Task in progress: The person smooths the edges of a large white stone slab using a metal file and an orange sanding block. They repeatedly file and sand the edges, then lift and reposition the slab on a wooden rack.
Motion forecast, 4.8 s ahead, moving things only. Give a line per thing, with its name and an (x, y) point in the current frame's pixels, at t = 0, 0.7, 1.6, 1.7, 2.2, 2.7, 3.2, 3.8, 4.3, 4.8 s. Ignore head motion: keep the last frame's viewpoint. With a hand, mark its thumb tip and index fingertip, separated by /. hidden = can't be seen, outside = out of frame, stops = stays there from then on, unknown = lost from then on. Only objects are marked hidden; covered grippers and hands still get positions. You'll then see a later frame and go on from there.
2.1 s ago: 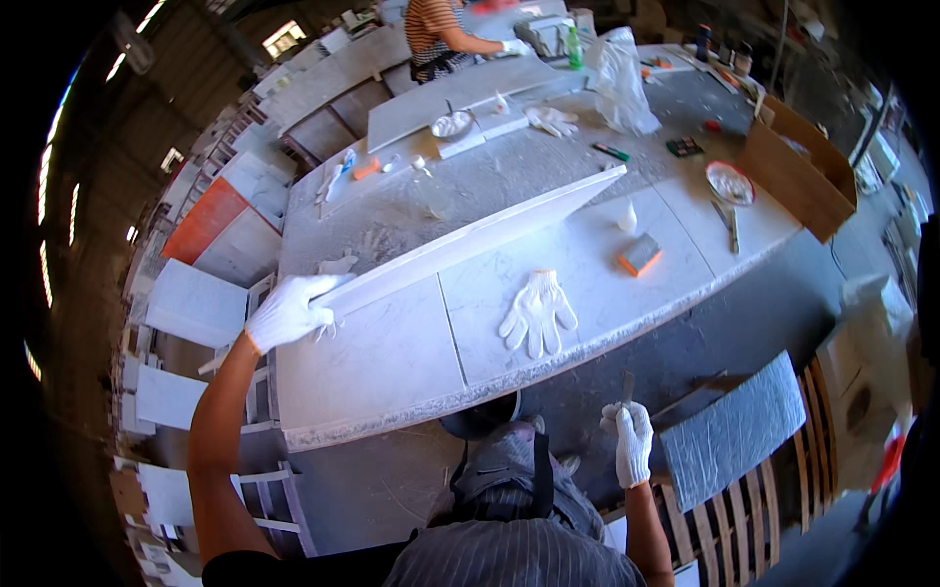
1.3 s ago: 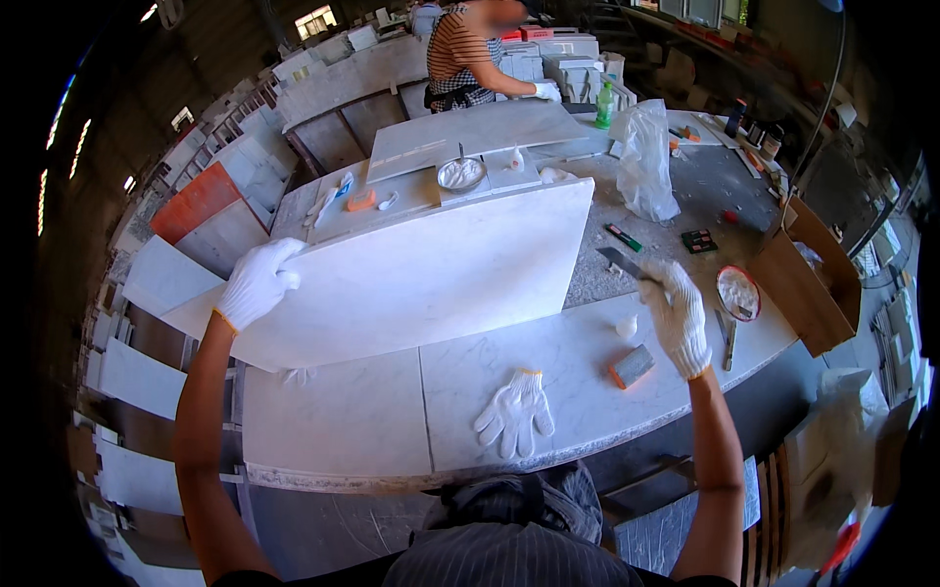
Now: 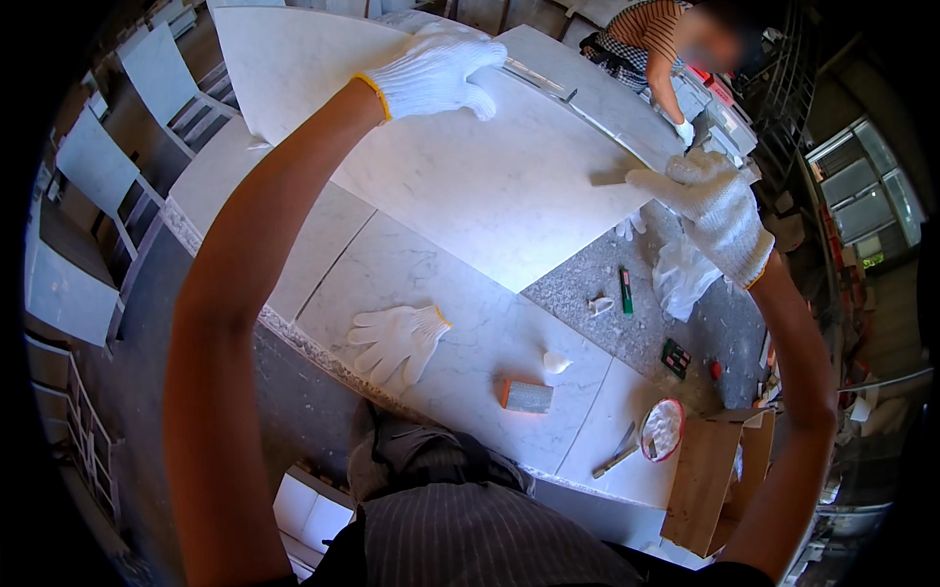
flat metal file blade: (609, 178) (606, 154) (622, 159) (621, 163) (602, 165) (619, 187) (615, 179) (605, 163) (606, 180) (615, 198)
right hand: (681, 198)/(640, 173) (679, 184)/(639, 153) (675, 210)/(651, 172) (672, 212)/(651, 177) (663, 190)/(633, 153) (677, 213)/(648, 184) (679, 218)/(650, 182) (666, 202)/(644, 175) (669, 219)/(640, 185) (671, 227)/(647, 198)

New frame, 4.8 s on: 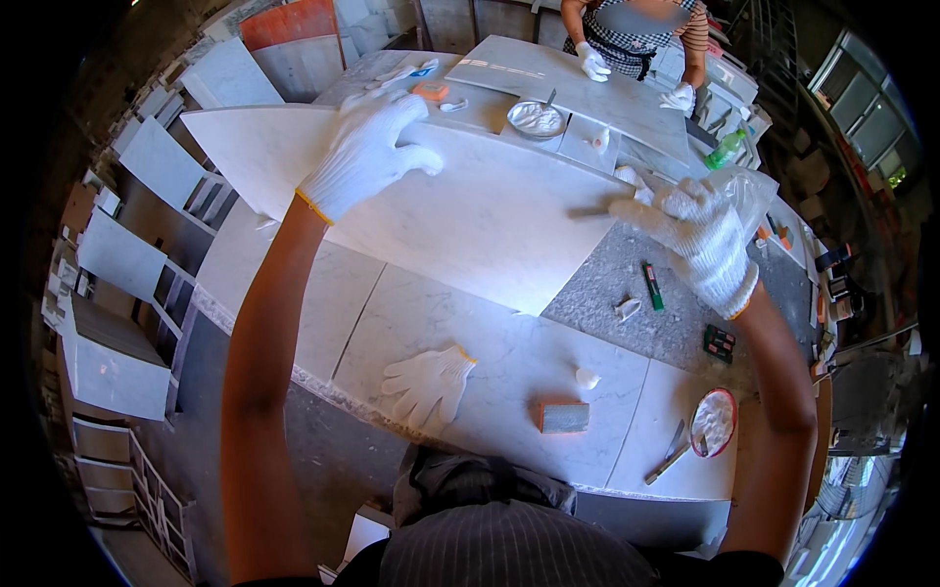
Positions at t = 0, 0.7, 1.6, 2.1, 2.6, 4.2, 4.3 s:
flat metal file blade: (590, 213) (476, 202) (558, 215) (553, 223) (573, 237) (584, 260) (583, 248)
left hand: (428, 162)/(408, 132) (414, 195)/(393, 167) (410, 190)/(395, 158) (408, 198)/(390, 166) (403, 202)/(383, 170) (384, 200)/(370, 170) (382, 201)/(367, 170)
right hand: (662, 226)/(623, 204) (530, 175)/(492, 165) (611, 208)/(584, 192) (605, 212)/(576, 195) (623, 231)/(592, 213) (572, 293)/(577, 262) (571, 290)/(577, 257)

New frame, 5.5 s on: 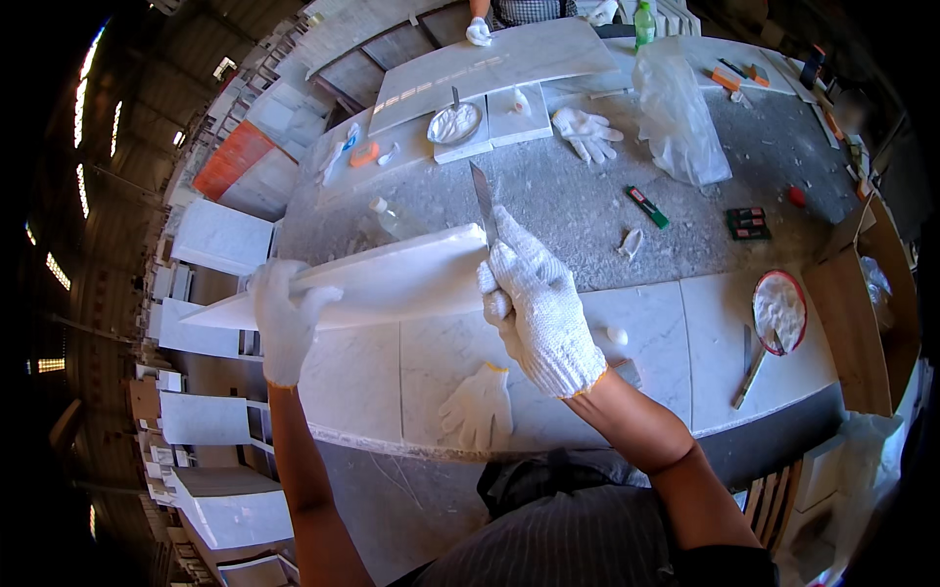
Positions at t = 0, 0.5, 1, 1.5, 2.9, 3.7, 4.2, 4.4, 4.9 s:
flat metal file blade: (483, 201) (471, 193) (453, 217) (474, 202) (388, 276) (364, 265) (362, 238) (365, 241) (298, 263)
right hand: (493, 247)/(486, 215) (490, 246)/(483, 209) (483, 259)/(474, 217) (503, 249)/(493, 211) (486, 202)/(446, 220) (488, 225)/(454, 226) (503, 203)/(468, 194) (498, 208)/(465, 202) (405, 211)/(365, 213)

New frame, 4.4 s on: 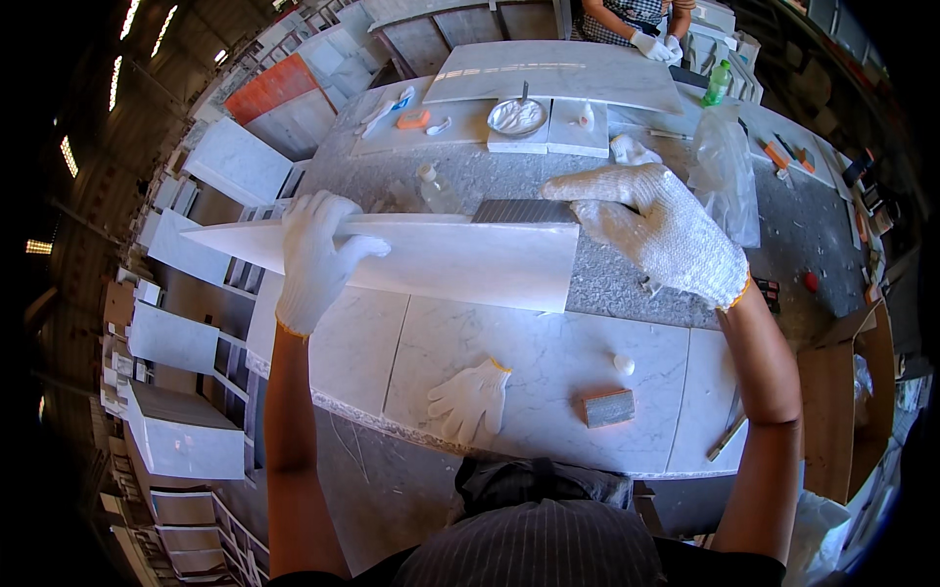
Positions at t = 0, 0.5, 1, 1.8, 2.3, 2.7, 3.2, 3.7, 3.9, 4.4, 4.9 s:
large white marble slab: (394, 257) (395, 258) (390, 261) (391, 262) (397, 255) (401, 251) (439, 259) (401, 256) (398, 257) (372, 267) (345, 273)
flat metal file blade: (523, 211) (445, 213) (518, 251) (527, 239) (566, 201) (581, 243) (743, 355) (780, 400) (779, 397) (769, 387) (769, 387)
left hand: (378, 245)/(353, 222) (378, 246)/(353, 225) (379, 248)/(354, 226) (376, 247)/(352, 227) (387, 240)/(361, 220) (380, 235)/(353, 215) (362, 238)/(340, 218) (386, 233)/(357, 208) (382, 238)/(353, 215) (387, 234)/(359, 215) (231, 247)/(230, 252)
right hand: (589, 216)/(555, 200) (495, 189)/(451, 177) (560, 220)/(522, 213) (581, 226)/(543, 210) (614, 237)/(598, 201) (586, 300)/(600, 254) (741, 391)/(747, 370) (789, 404)/(789, 400) (795, 398)/(801, 394) (585, 279)/(638, 208) (532, 259)/(546, 239)

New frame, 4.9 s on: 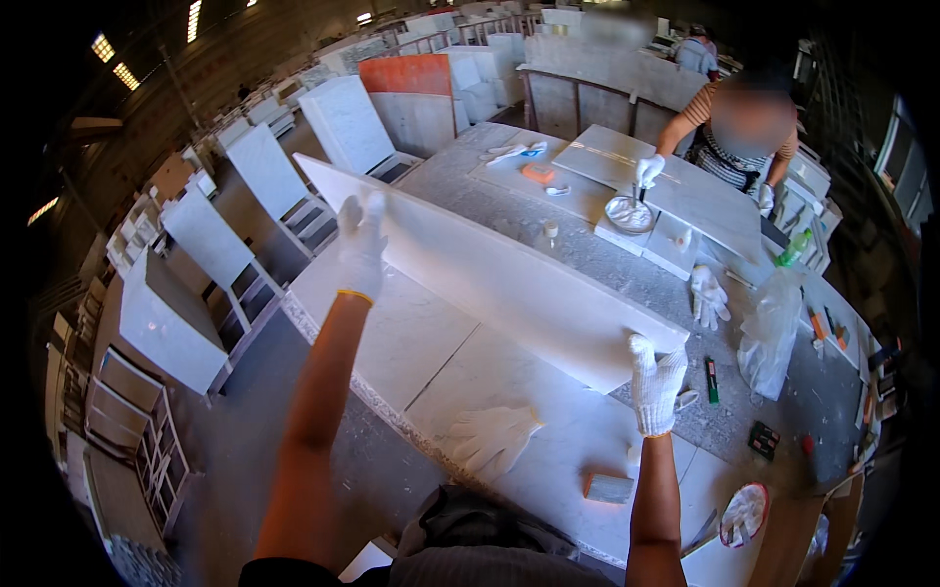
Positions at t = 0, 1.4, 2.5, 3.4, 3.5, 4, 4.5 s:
large white marble slab: (477, 279) (441, 388) (457, 398) (456, 397) (457, 396) (440, 394) (426, 393)
left hand: (375, 197)/(358, 200) (349, 396)/(358, 390) (343, 395)/(355, 392) (344, 397)/(357, 394) (344, 399)/(358, 396) (351, 406)/(366, 408) (305, 355)/(313, 362)
right hand: (630, 338)/(643, 327) (469, 513)/(480, 507) (516, 531)/(520, 537) (480, 547)/(506, 533) (477, 550)/(504, 536) (456, 533)/(480, 525) (415, 504)/(437, 498)

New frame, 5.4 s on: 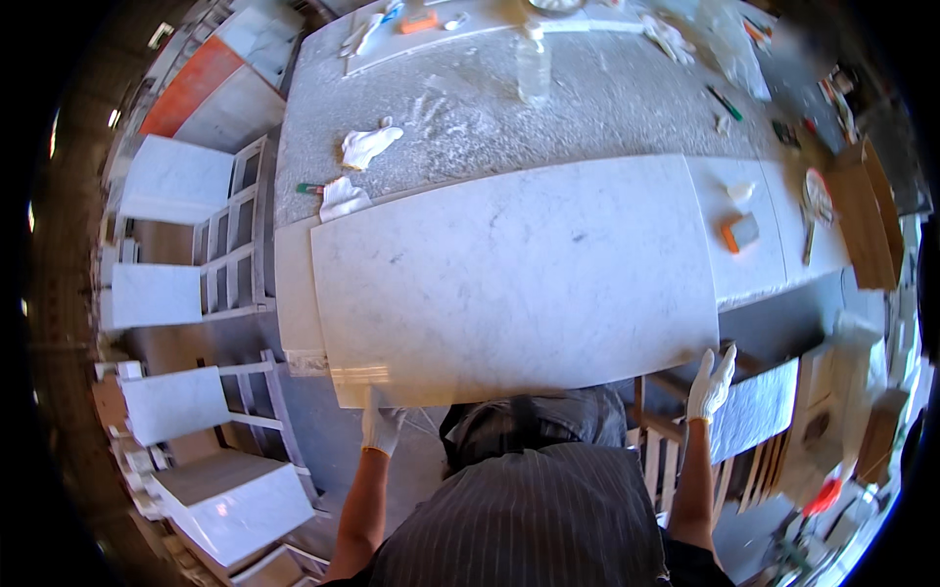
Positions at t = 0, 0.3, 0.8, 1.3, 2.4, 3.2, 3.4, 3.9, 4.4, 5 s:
left hand: (367, 388)/(381, 382) (359, 395)/(345, 406) (351, 378)/(341, 393) (343, 370)/(346, 376) (326, 359)/(304, 364) (395, 302)/(387, 279) (322, 308)/(317, 298) (300, 284)/(321, 281) (295, 277)/(315, 277) (275, 313)/(292, 313)
right hand: (710, 352)/(734, 346) (710, 301)/(720, 299) (717, 289)/(720, 302) (717, 299)/(718, 307) (718, 309)/(717, 313) (722, 310)/(717, 315) (720, 310)/(715, 315) (718, 314)/(715, 318) (712, 311)/(704, 315) (724, 301)/(718, 298)

